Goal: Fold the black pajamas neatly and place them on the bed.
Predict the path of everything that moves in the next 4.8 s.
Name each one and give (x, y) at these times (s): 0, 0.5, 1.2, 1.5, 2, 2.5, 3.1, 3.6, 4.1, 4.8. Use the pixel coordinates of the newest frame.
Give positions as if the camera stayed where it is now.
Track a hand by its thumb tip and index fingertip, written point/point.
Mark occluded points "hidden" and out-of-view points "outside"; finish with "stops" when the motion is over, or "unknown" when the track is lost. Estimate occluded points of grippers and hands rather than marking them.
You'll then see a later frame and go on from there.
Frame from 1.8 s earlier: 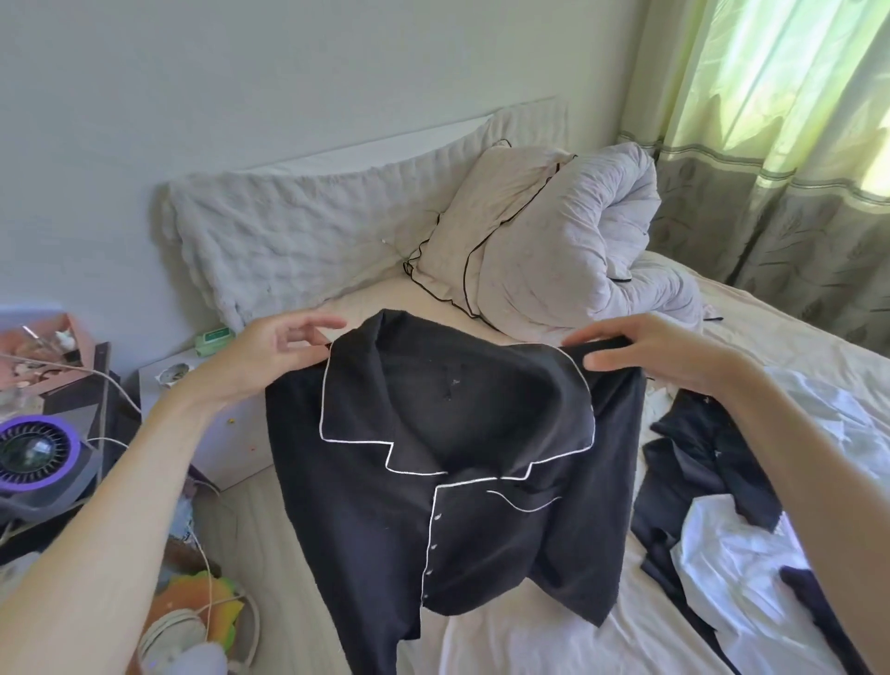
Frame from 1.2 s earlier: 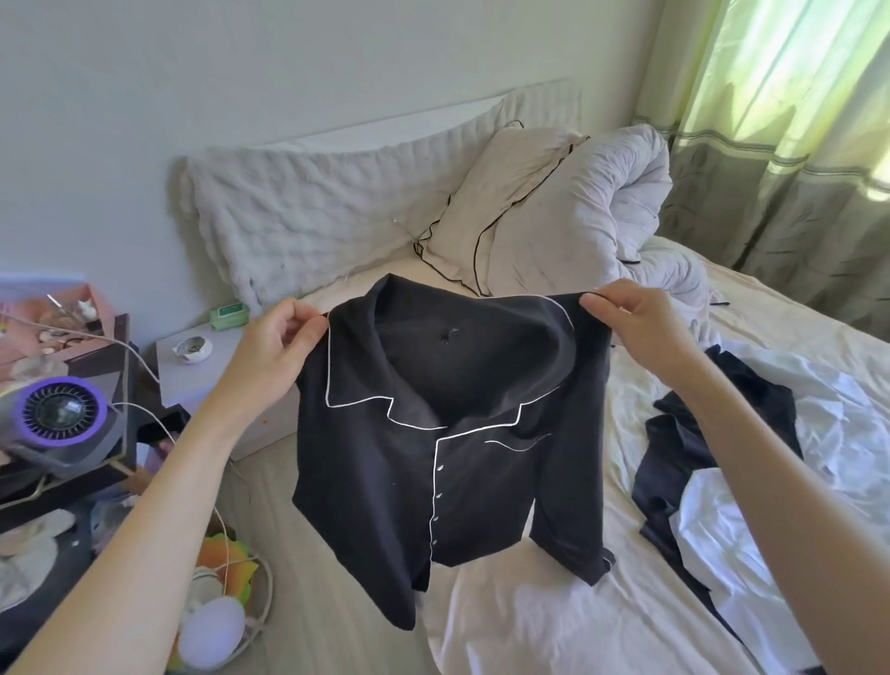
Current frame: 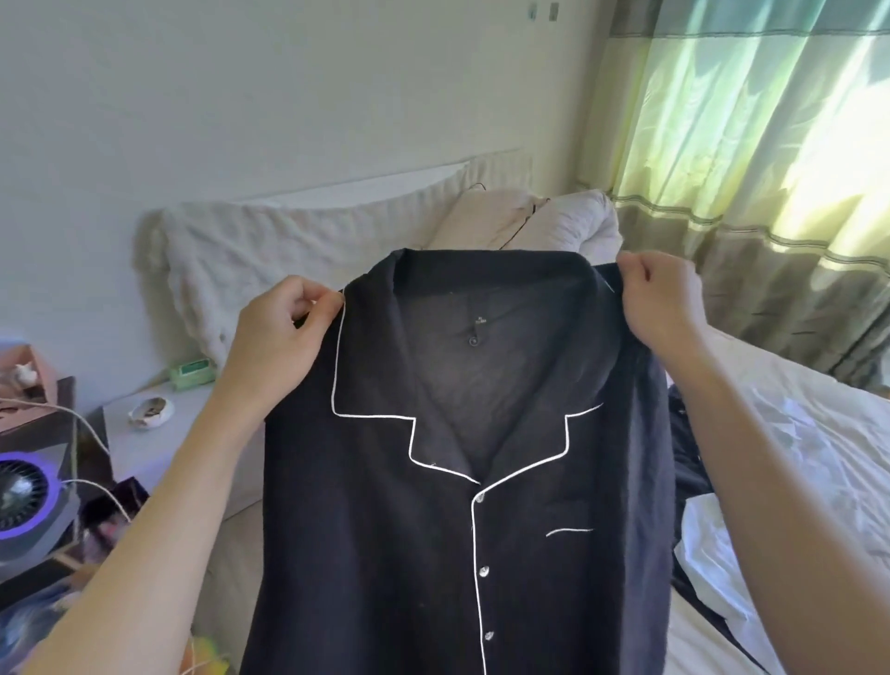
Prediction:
black pajama shirt with white piping: (470, 536) (438, 438) (442, 462) (446, 482) (446, 497) (450, 500) (464, 505) (464, 510) (466, 515) (475, 509)
left hand: (337, 290)/(339, 303) (380, 330)/(381, 337) (405, 413)/(405, 401) (429, 499)/(432, 489) (477, 584)/(479, 555) outside/(548, 650) outside/(581, 673) (536, 672)/(545, 665) outside/(541, 628) outside
right hand: (628, 249)/(626, 289) (500, 323)/(500, 336) (476, 402)/(479, 395) (479, 500)/(482, 485) (578, 587)/(579, 558) (628, 576)/(630, 579) (570, 632)/(568, 648) (592, 619)/(591, 636) (603, 640)/(599, 646) (641, 635)/(648, 624)

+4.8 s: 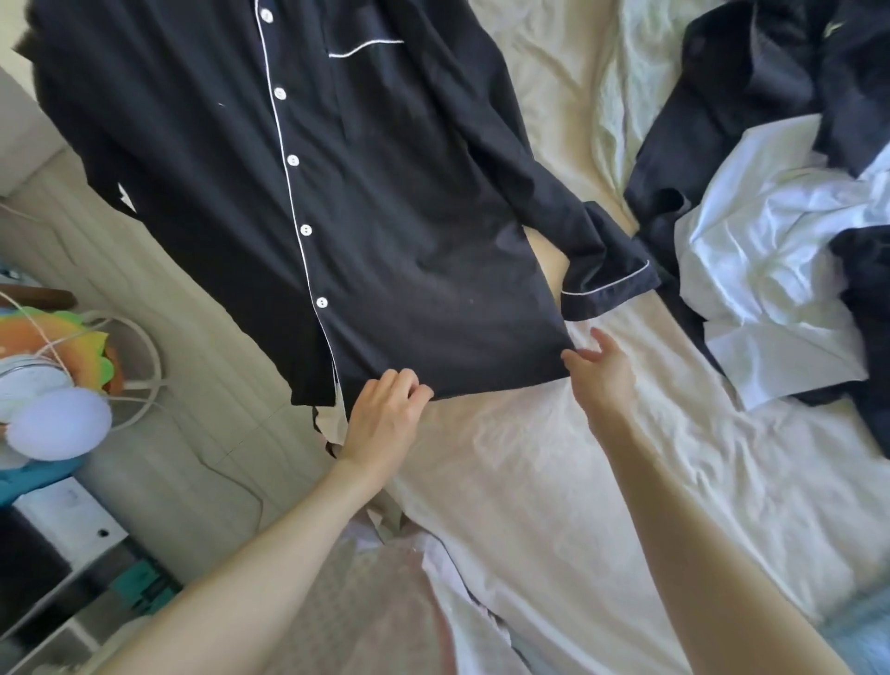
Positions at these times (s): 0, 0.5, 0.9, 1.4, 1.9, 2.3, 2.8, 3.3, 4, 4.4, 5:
black pajama shirt with white piping: (309, 160) (323, 168) (309, 171) (316, 173) (305, 177) (303, 175) (272, 177) (278, 183) (291, 185) (277, 187) (281, 161)
left hand: (391, 424)/(414, 407) (421, 421)/(443, 408) (319, 392)/(338, 380) (168, 244)/(113, 223) (178, 298)/(185, 296) (166, 400)/(173, 394) (110, 406)/(132, 413) (128, 435)/(143, 431) (138, 437)/(150, 433) (123, 441)/(136, 440) (154, 403)/(161, 394)
right hand: (571, 349)/(588, 329) (592, 345)/(588, 356) (470, 338)/(486, 305) (345, 330)/(361, 289) (327, 363)/(348, 351) (315, 371)/(352, 363) (302, 398)/(309, 402) (334, 402)/(329, 398) (339, 384)/(339, 385) (343, 399)/(348, 394) (328, 323)/(350, 306)

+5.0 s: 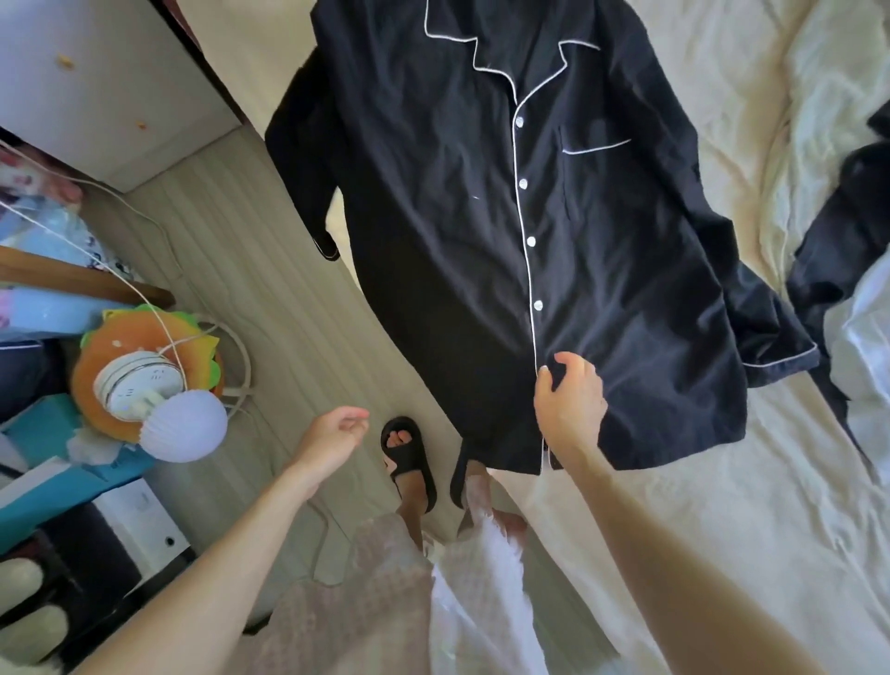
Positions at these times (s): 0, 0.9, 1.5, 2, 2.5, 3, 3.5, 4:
black pajama shirt with white piping: (528, 223) (519, 163) (501, 134) (532, 204) (538, 214) (553, 208) stops
left hand: (364, 422)/(370, 414) (309, 102)/(306, 103) (255, 90)/(238, 109) (429, 171)/(414, 123) (409, 221)/(403, 210) (598, 266)/(604, 246) (488, 205)/(485, 213) (412, 223)/(416, 225)
right hand: (549, 368)/(560, 353) (412, 157)/(418, 115) (414, 135)/(427, 103) (546, 215)/(552, 213) (517, 285)/(514, 277) (692, 273)/(654, 285) (703, 257)/(700, 248) (720, 227)/(756, 217)

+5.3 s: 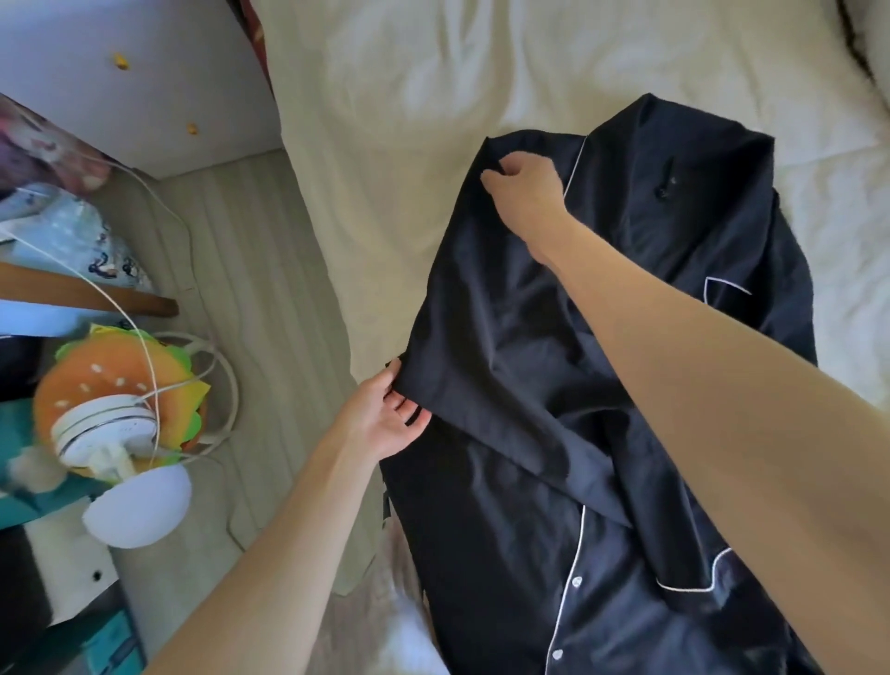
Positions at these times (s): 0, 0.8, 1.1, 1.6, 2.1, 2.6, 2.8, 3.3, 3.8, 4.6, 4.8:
black pajama shirt with white piping: (584, 438) (597, 439) (599, 432) (617, 469) (617, 478) (629, 492) (625, 475) (672, 513) outside (627, 478) (659, 511)
left hand: (402, 359)/(416, 364) (459, 378)/(450, 382) (501, 450)/(502, 451) (586, 502)/(588, 502) (642, 568)/(598, 541) (672, 640)/(607, 584) (664, 630)/(658, 585) (729, 655)/(709, 601) outside (720, 489)/(703, 481) (699, 486)/(683, 483)
right hand: (491, 179)/(499, 191) (546, 170)/(537, 197) (677, 375)/(671, 371) (715, 545)/(709, 545) (742, 567)/(736, 568) (792, 614)/(791, 597) (851, 662)/(863, 646) outside outside (800, 520)/(758, 501) (824, 532)/(792, 513)

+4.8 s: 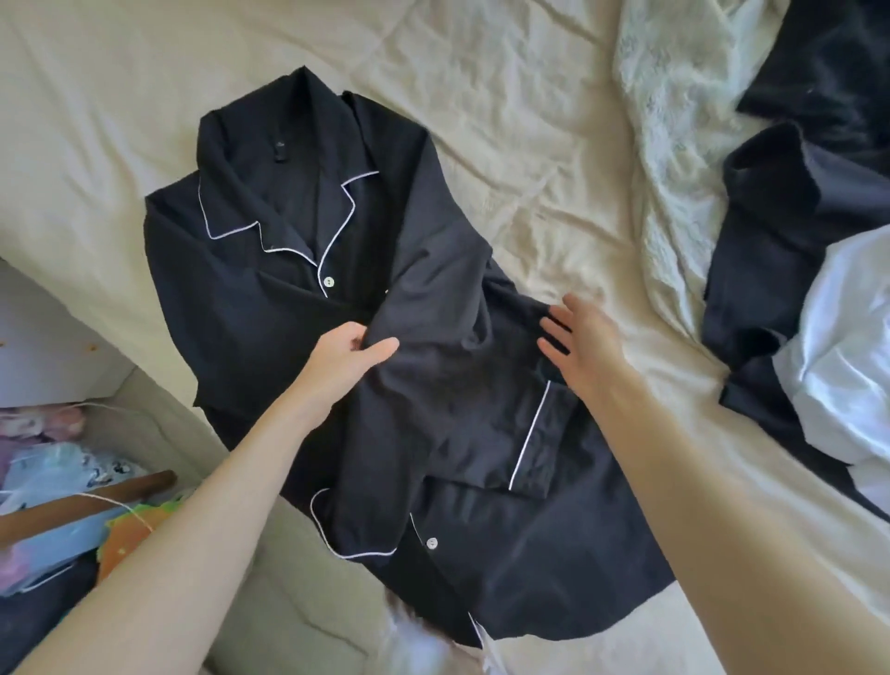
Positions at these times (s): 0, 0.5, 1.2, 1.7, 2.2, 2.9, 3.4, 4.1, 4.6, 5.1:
black pajama shirt with white piping: (396, 376) (388, 364) (401, 329) (392, 325) (394, 322) (394, 313) (395, 324) (393, 349) (383, 376) (374, 379)
left hand: (396, 336)/(387, 343) (430, 219)/(424, 224) (459, 154)/(477, 146) (434, 173)/(430, 167) (446, 118)/(418, 149) (429, 163)/(418, 165) (425, 236)/(405, 240) (360, 371)/(342, 382) (325, 470)/(318, 461) (276, 497)/(261, 469)
right hand: (564, 295)/(558, 297) (483, 241)/(463, 273) (515, 235)/(523, 233) (537, 238)/(529, 237) (529, 229)/(528, 237) (529, 234)/(525, 240) (506, 281)/(503, 284) (447, 377)/(473, 385) (386, 486)/(388, 469) (386, 513)/(397, 476)

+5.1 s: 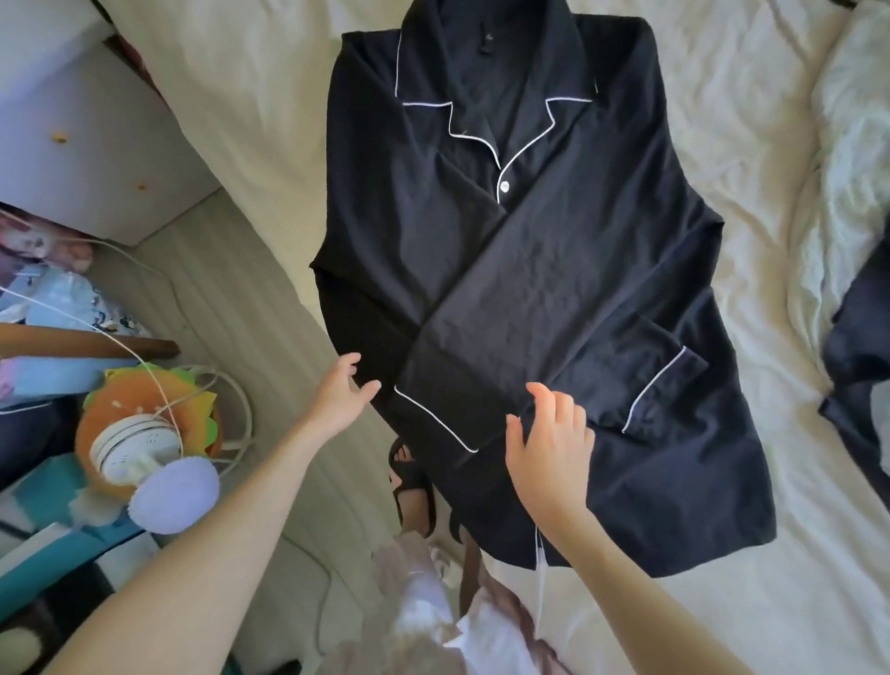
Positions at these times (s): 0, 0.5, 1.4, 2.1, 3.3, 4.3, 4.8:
black pajama shirt with white piping: (526, 292) (515, 291) (519, 327) (541, 334) (589, 297) (501, 141) (504, 141)
left hand: (378, 379)/(359, 350) (360, 336)/(350, 328) (356, 576)/(360, 558) (356, 586)/(348, 565) (231, 418)/(254, 389) (318, 248)/(316, 252) (324, 255)/(335, 269)
right hand: (512, 418)/(529, 388) (468, 408)/(479, 353) (717, 551)/(728, 544) (726, 528)/(707, 508) outside (684, 223)/(662, 241) (725, 237)/(727, 236)

